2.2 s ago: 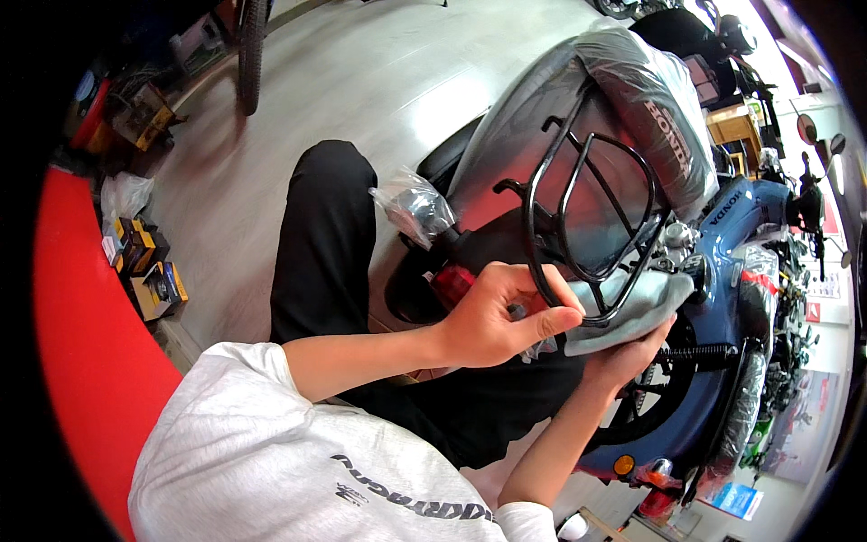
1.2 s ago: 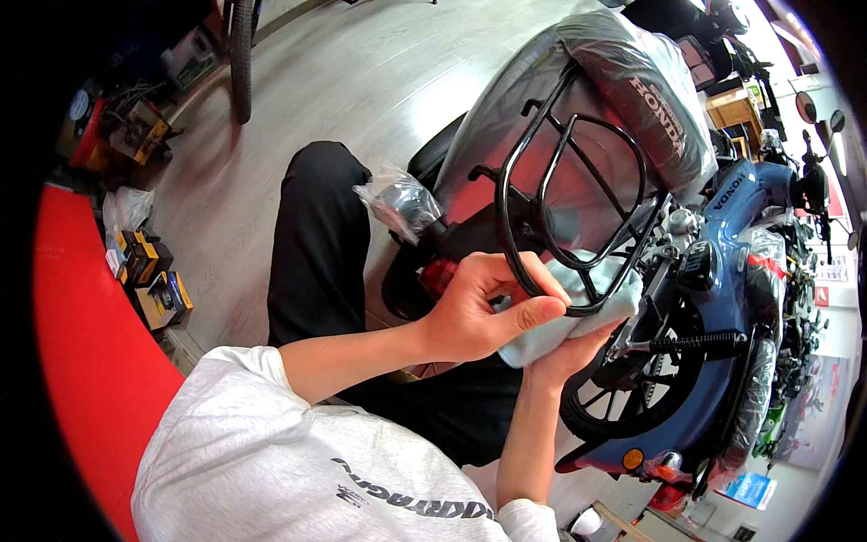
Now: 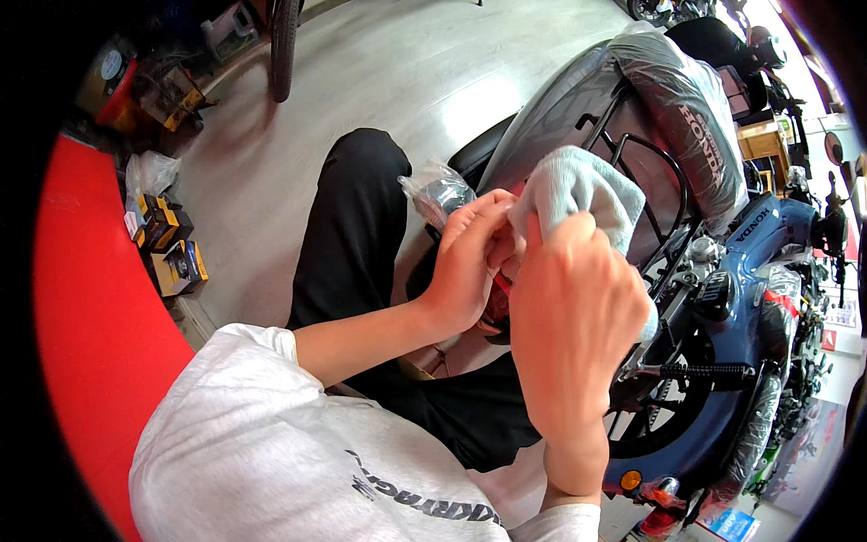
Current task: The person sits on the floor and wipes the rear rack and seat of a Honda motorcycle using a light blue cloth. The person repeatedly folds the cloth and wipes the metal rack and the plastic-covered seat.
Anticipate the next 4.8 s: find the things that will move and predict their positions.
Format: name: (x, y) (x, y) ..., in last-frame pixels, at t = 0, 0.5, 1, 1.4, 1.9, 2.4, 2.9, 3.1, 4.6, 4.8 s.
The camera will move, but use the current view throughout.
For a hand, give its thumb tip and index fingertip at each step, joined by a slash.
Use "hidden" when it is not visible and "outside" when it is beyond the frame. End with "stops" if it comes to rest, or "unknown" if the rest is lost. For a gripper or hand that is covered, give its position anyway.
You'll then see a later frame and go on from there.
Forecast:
light blue cloth: (580, 201) (591, 220) (497, 275) (501, 176) (496, 231) (504, 223) (461, 240) (443, 161) (572, 159) (570, 162)
left hand: (506, 200)/(520, 222) (499, 170)/(529, 173) (459, 174)/(487, 170) (418, 158)/(441, 152) (416, 159)/(436, 158) (417, 160)/(438, 161) (467, 189)/(479, 186) (437, 92)/(447, 98) (574, 133)/(584, 139) (576, 135)/(587, 139)
right hand: (543, 226)/(569, 259) (552, 257)/(576, 253) (522, 299)/(511, 278) (549, 188)/(535, 167) (550, 238)/(540, 208) (565, 220)/(559, 198) (549, 249)/(512, 214) (536, 250)/(493, 215) (503, 279)/(485, 239) unknown

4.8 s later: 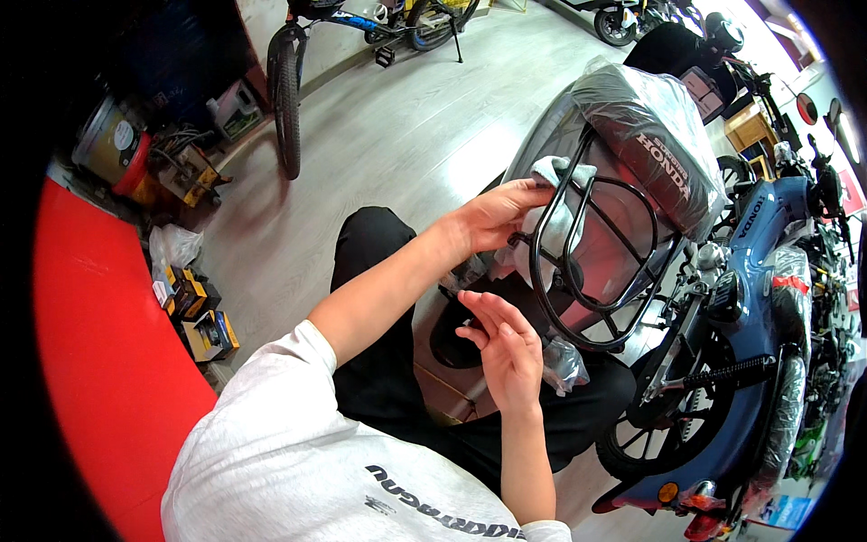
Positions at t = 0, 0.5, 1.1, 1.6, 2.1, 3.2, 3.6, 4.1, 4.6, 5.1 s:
light blue cloth: (553, 211) (545, 212) (524, 218) (584, 125) (583, 157) (559, 107) (511, 180) (562, 134) (546, 121) (545, 126)
left hand: (553, 187)/(565, 187) (571, 192)/(574, 191) (550, 214)/(552, 210) (590, 143)/(591, 138) (582, 174)/(582, 173) (559, 130)/(554, 109) (489, 205)/(517, 189) (562, 174)/(559, 131) (552, 137)/(542, 118) (551, 135)/(541, 128)

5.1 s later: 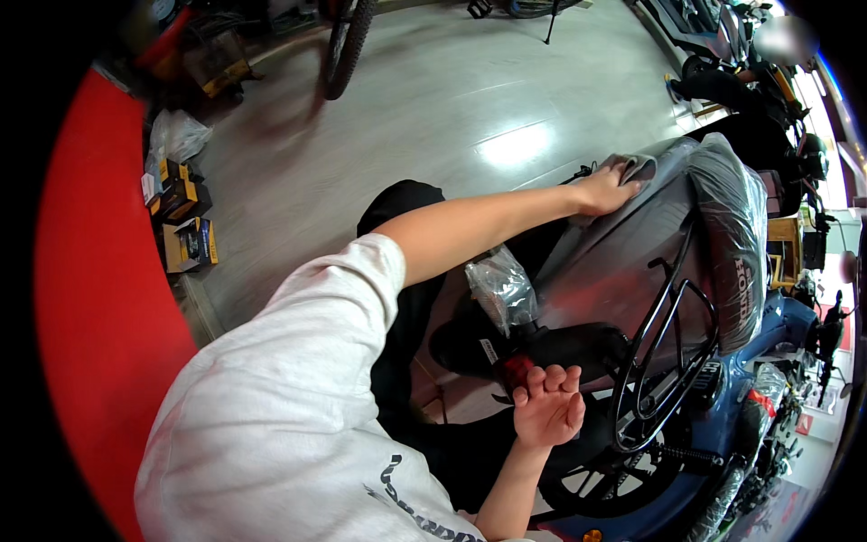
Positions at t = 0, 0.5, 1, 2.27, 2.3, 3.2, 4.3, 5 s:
light blue cloth: (634, 169) (675, 162) (608, 234) (615, 392) (615, 391) (636, 341) (652, 309) (676, 338)
left hand: (639, 184)/(627, 166) (671, 183)/(671, 159) (574, 258)/(604, 232) (594, 348)/(613, 344) (600, 341)/(614, 343) (644, 294)/(637, 289) (612, 265)/(626, 228) (606, 303)/(629, 254)
right hand: (582, 401)/(578, 367) (580, 406)/(577, 372) (581, 402)/(575, 363) (658, 386)/(654, 375) (659, 385)/(655, 374) (657, 360)/(669, 359) (626, 337)/(659, 312) (684, 348)/(707, 342)

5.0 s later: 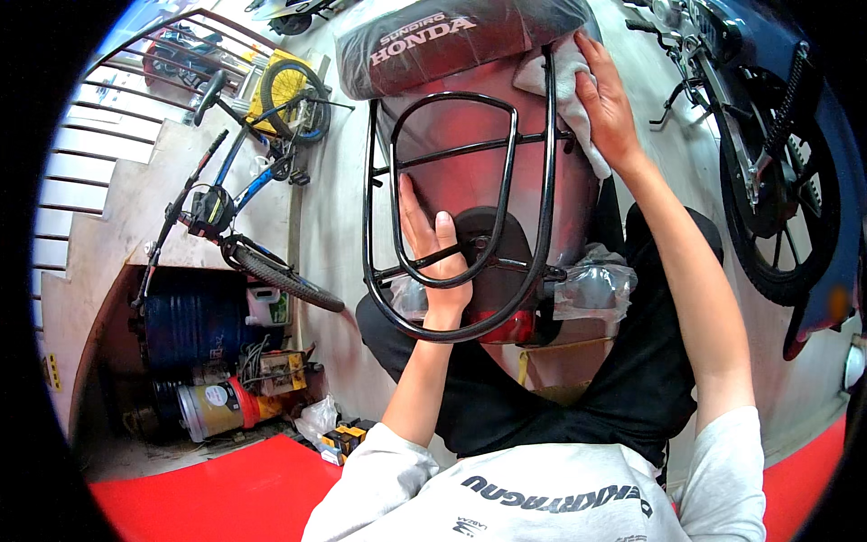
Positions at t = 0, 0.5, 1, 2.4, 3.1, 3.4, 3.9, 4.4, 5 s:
light blue cloth: (562, 88) (580, 92) (612, 105) (592, 69) (545, 190) (534, 245) (507, 297) (499, 297) (492, 305)
left hand: (442, 213)/(403, 178) (441, 216)/(399, 181) (436, 219)/(400, 183) (435, 218)/(396, 185) (442, 216)/(404, 177) (447, 212)/(411, 178) (471, 334)/(472, 311) (478, 294)/(528, 284) (484, 293)/(527, 282)
right hand: (576, 77)/(579, 37) (582, 103)/(601, 75) (610, 63)/(587, 65) (603, 39)/(593, 32) (531, 235)/(547, 160) (532, 304)/(518, 244) (513, 351)/(480, 324) (504, 342)/(485, 303) (501, 343)/(487, 308)

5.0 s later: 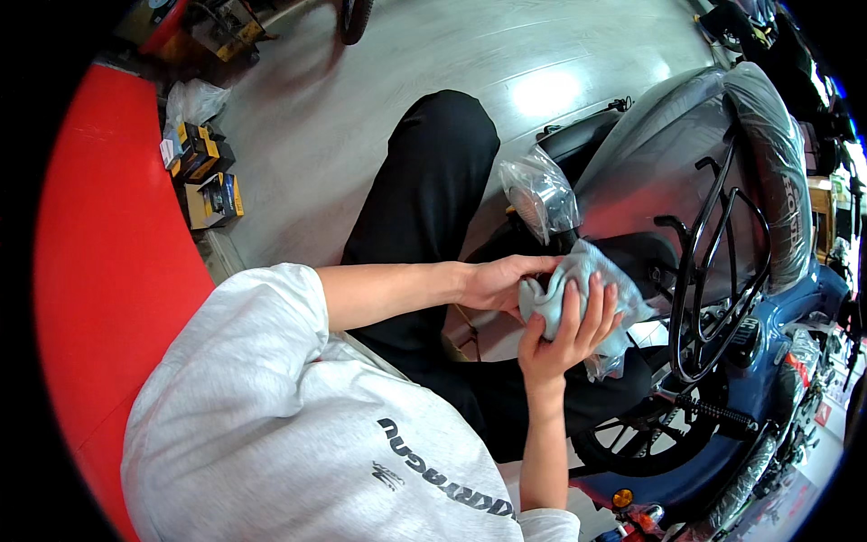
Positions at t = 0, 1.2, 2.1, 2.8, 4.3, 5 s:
light blue cloth: (580, 287) (583, 284) (582, 309) (577, 294) stops
left hand: (559, 254)/(577, 285) (550, 250)/(573, 292) (564, 248)/(575, 305) (557, 242)/(562, 265) (558, 251)/(570, 286) (559, 254)/(575, 288)
right hand: (543, 311)/(572, 281) (553, 293)/(564, 267) (557, 329)/(587, 303) (545, 310)/(562, 280) (553, 309)/(580, 271) (544, 311)/(576, 277)

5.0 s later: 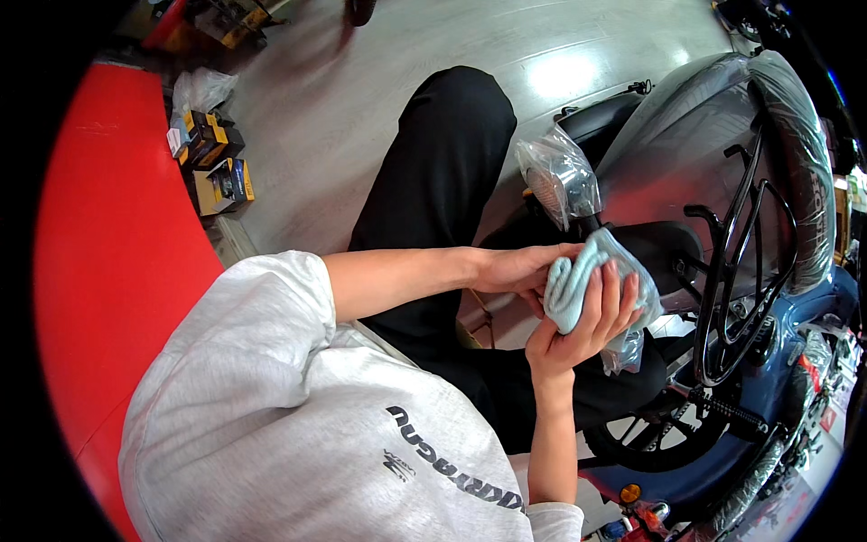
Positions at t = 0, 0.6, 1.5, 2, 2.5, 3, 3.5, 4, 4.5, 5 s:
light blue cloth: (596, 280) (594, 280) (607, 284) (597, 262) (599, 275) (592, 273) (580, 291) (586, 310) (580, 320) (577, 321)
left hand: (577, 240)/(593, 275) (576, 249)/(590, 271) (583, 245)/(582, 294) (567, 255)/(582, 279) (572, 244)/(583, 284) (553, 235)/(552, 255) (576, 283)/(579, 273) (576, 282)/(600, 269) (575, 308)/(606, 284) (562, 302)/(595, 285)
right hand: (561, 300)/(595, 265) (556, 308)/(598, 263) (584, 313)/(627, 269) (568, 284)/(588, 239) (573, 301)/(618, 258) (567, 298)/(614, 250) (582, 303)/(616, 269) (604, 327)/(615, 316) (614, 303)/(636, 294) (575, 348)/(618, 305)

